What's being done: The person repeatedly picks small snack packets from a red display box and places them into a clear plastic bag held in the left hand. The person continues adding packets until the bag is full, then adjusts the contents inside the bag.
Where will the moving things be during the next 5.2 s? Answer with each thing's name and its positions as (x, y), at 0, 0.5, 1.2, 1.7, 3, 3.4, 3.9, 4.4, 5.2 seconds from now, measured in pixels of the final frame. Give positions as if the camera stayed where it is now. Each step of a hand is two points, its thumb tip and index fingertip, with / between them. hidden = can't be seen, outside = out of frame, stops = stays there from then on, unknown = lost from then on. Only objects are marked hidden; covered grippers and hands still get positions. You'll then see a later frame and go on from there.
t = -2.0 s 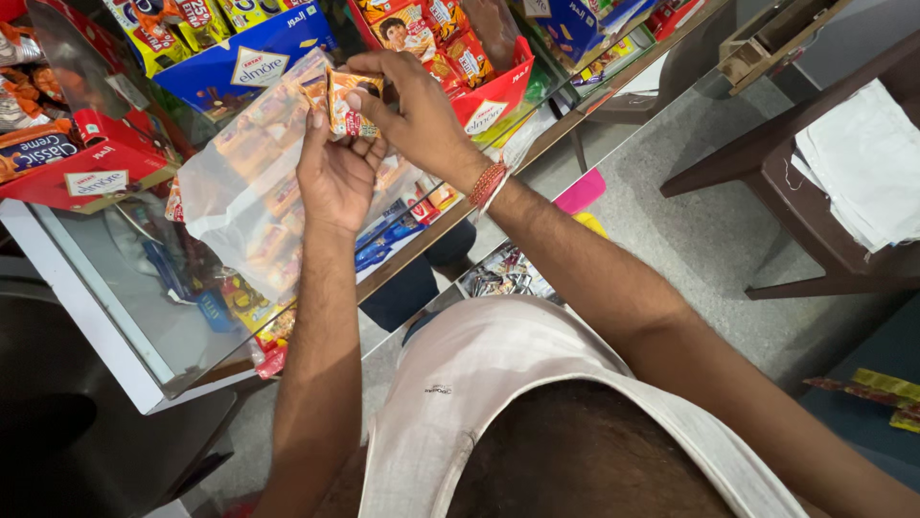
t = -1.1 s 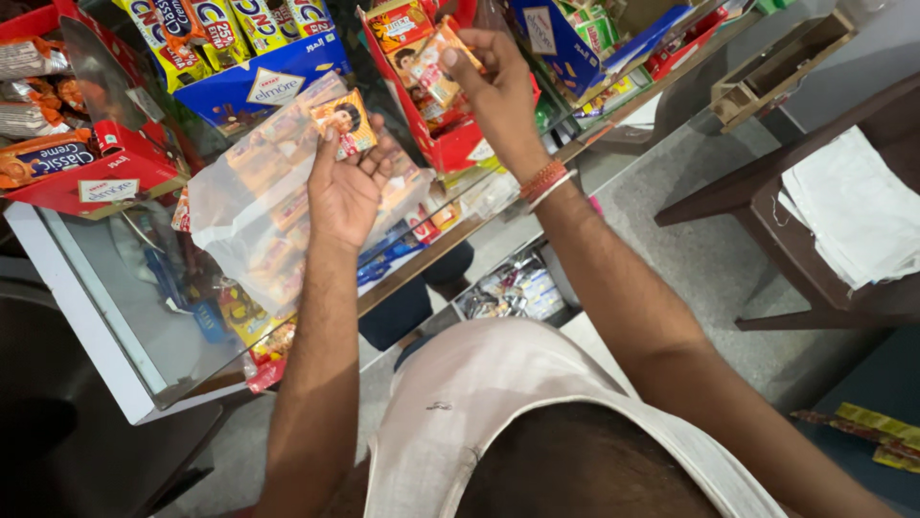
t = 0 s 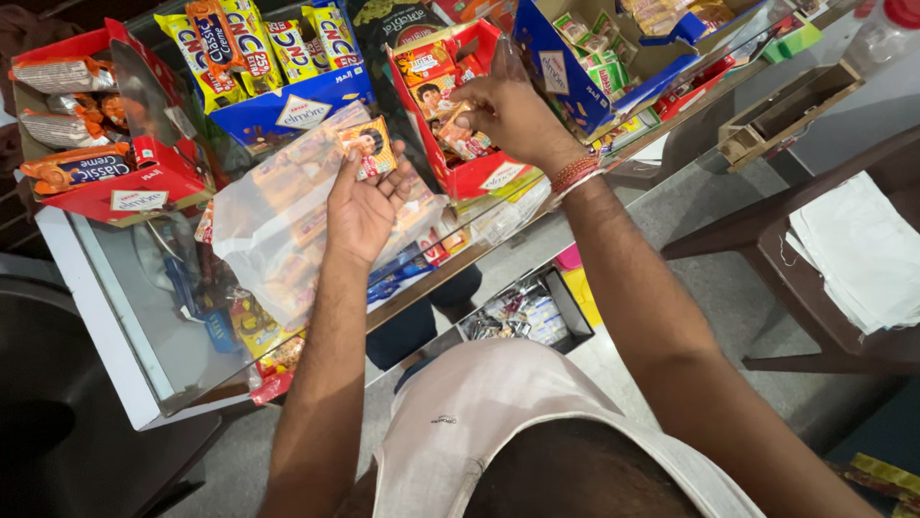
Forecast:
small orange biscuit packet: (367, 148) (367, 150) (367, 150) (373, 157) (369, 159) (372, 155) (378, 161) (433, 100) (477, 88)
left hand: (352, 154)/(373, 141) (353, 156)/(373, 143) (352, 156)/(373, 144) (358, 164)/(380, 150) (355, 164)/(378, 150) (357, 160)/(376, 148) (347, 162)/(375, 143) stops
right hand: (459, 124)/(456, 99) (456, 121)/(450, 112) (466, 118)/(466, 87) (621, 438)/(639, 466) unknown

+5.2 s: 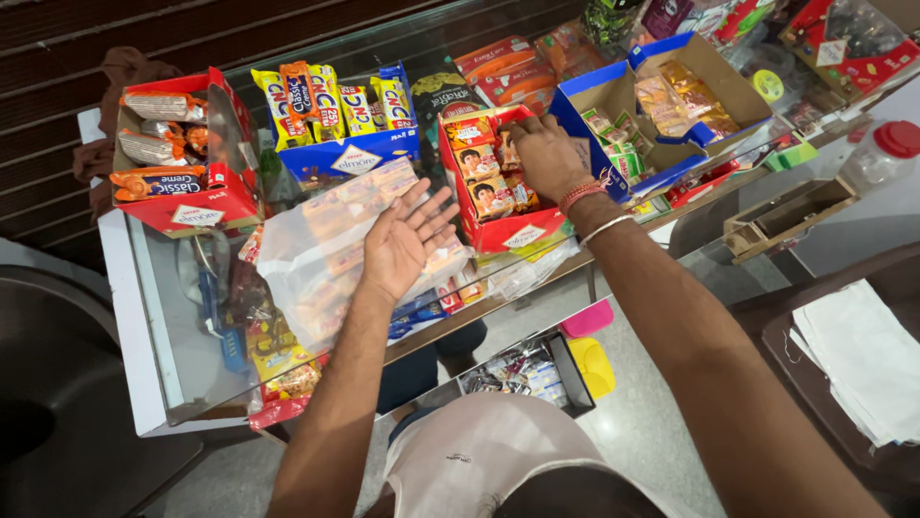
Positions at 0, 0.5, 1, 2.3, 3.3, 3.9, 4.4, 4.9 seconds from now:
left hand: (394, 202)/(427, 183) (393, 201)/(427, 183) (394, 201)/(426, 184) (380, 213)/(383, 191) (318, 297)/(308, 273) (317, 288)/(305, 270) stops
right hand: (531, 157)/(511, 129) (529, 154)/(520, 124) (515, 148)/(522, 133) (392, 235)/(387, 192) (374, 247)/(372, 207) stops

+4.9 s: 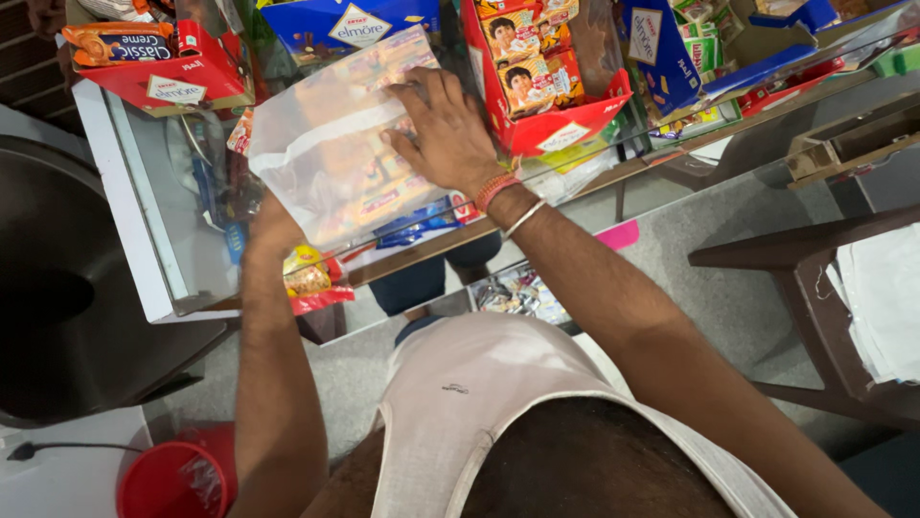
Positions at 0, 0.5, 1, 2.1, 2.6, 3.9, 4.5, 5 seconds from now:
clear plastic bag of biscuit packets: (348, 138) (348, 137) (348, 138) (347, 140) (352, 139) (393, 131) (387, 127) (405, 112)
small orange biscuit packet: hidden hidden hidden hidden hidden (253, 192) (251, 148) (379, 74)
small orange biscuit packet: hidden hidden hidden hidden hidden (244, 202) (250, 180) (367, 102)
small orange biscuit packet: hidden hidden hidden hidden hidden (264, 253) (260, 247) (364, 179)
left hand: (325, 189)/(308, 167) (329, 198)/(315, 161) (333, 198)/(319, 165) (332, 196)/(324, 159) (323, 197)/(319, 164) (274, 219)/(249, 175) (245, 198)/(220, 157) (353, 121)/(352, 78)
right hand: (389, 138)/(391, 86) (389, 139)/(392, 86) (389, 138)/(392, 87) (386, 138)/(388, 87) (387, 137)/(392, 86) (408, 133)/(415, 82) (405, 129)/(413, 77) (404, 127)/(415, 76)

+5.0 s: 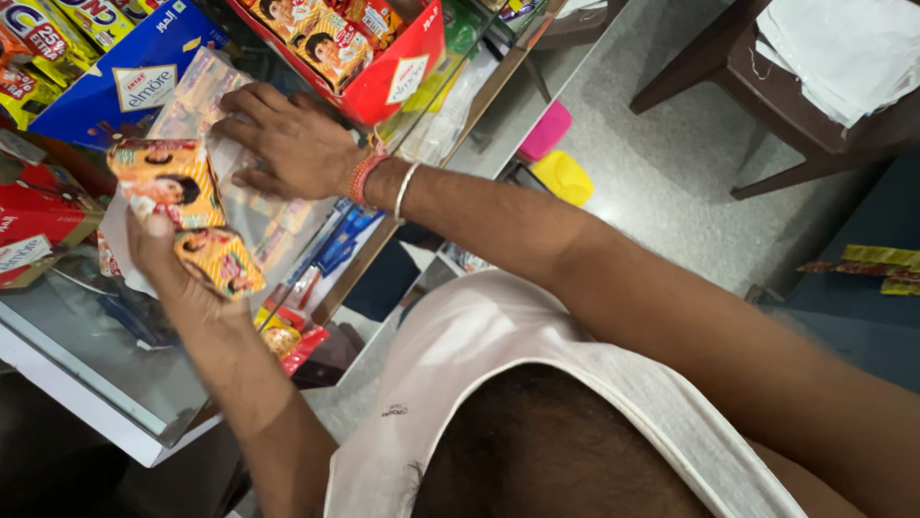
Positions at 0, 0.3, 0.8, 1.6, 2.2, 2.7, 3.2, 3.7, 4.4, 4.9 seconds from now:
clear plastic bag of biscuit packets: (216, 176) (207, 186) (221, 187) stops
small orange biscuit packet: (158, 155) (215, 146) (216, 149) (221, 143) (252, 148) (261, 136) (289, 60) outside outside outside
small orange biscuit packet: (168, 190) (216, 175) (203, 168) (206, 162) (199, 156) (204, 157) (203, 164) (191, 163) (208, 154) (214, 158)
small orange biscuit packet: (220, 262) (247, 241) (240, 239) (241, 235) (248, 237) (250, 238) (243, 240) (232, 239) (245, 222) (252, 229)
left hand: (157, 221)/(140, 173) (196, 192)/(182, 158) (185, 191)/(181, 154) (188, 183)/(200, 147) (195, 187)/(202, 143) (181, 182)/(213, 162) (184, 185)/(209, 152) (167, 189)/(198, 155) (191, 176)/(226, 149) (197, 180)/(228, 151)
right hand: (242, 182)/(216, 126) (253, 187)/(220, 125) (259, 183)/(230, 125) (260, 174)/(230, 123) (245, 156)/(235, 122) (262, 116)/(251, 90) (300, 60)/(284, 10) outside outside outside

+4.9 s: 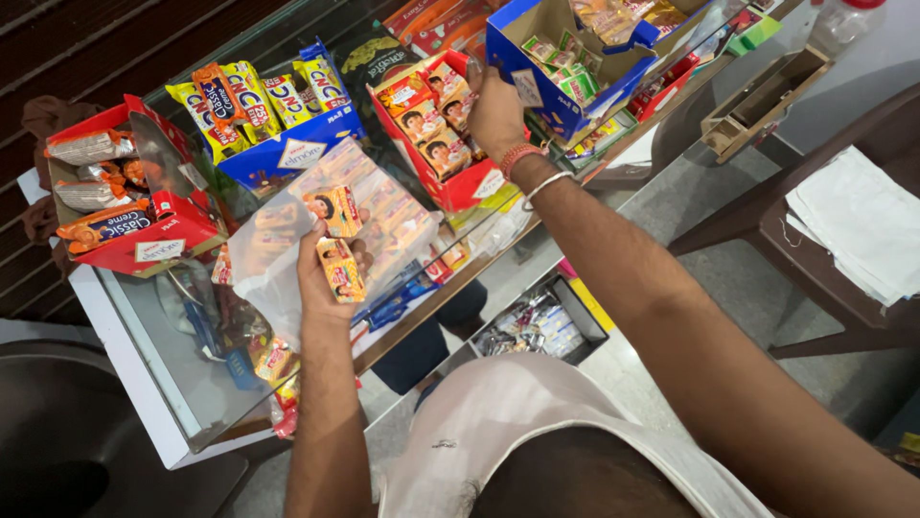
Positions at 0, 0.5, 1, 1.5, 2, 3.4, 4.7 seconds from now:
small orange biscuit packet: (332, 211) (337, 212) (338, 211) (341, 213) (335, 213) (342, 209) (475, 139)
right hand: (475, 95)/(481, 85) (475, 116)/(474, 80) (484, 111)/(480, 88) (474, 125)/(486, 78) (476, 128)/(478, 67) (351, 226)/(350, 187) (473, 107)/(478, 102)

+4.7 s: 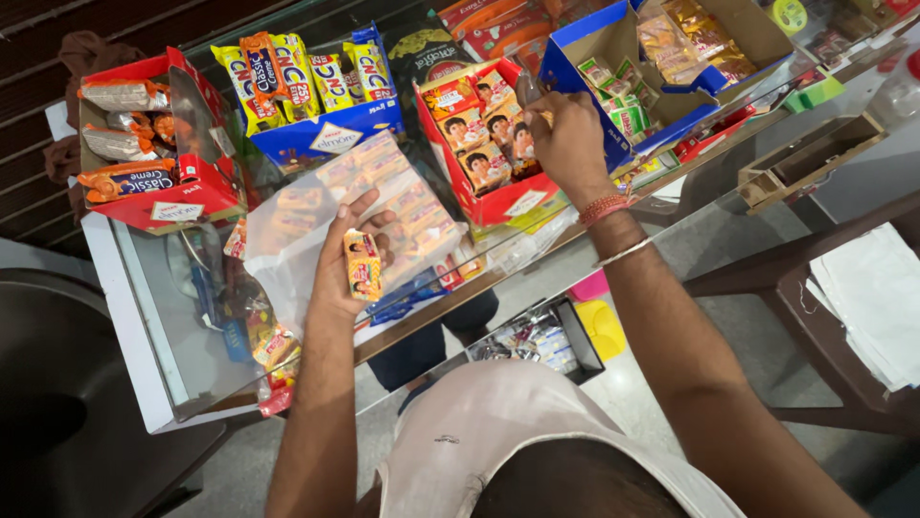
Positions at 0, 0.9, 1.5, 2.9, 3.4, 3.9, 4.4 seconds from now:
small orange biscuit packet: (362, 265) (360, 265) (360, 262) (365, 244) (384, 210) (400, 209) (404, 215)
left hand: (342, 209)/(375, 196) (337, 209)/(372, 195) (337, 208)/(371, 196) (328, 209)/(357, 196) (354, 218)/(361, 209) (372, 223)/(369, 230) (360, 223)/(375, 223)
right hand: (527, 116)/(533, 112) (535, 134)/(534, 108) (549, 127)/(543, 119) (373, 273)/(359, 207) (401, 226)/(398, 180) (387, 236)/(397, 177) (390, 236)/(405, 169)

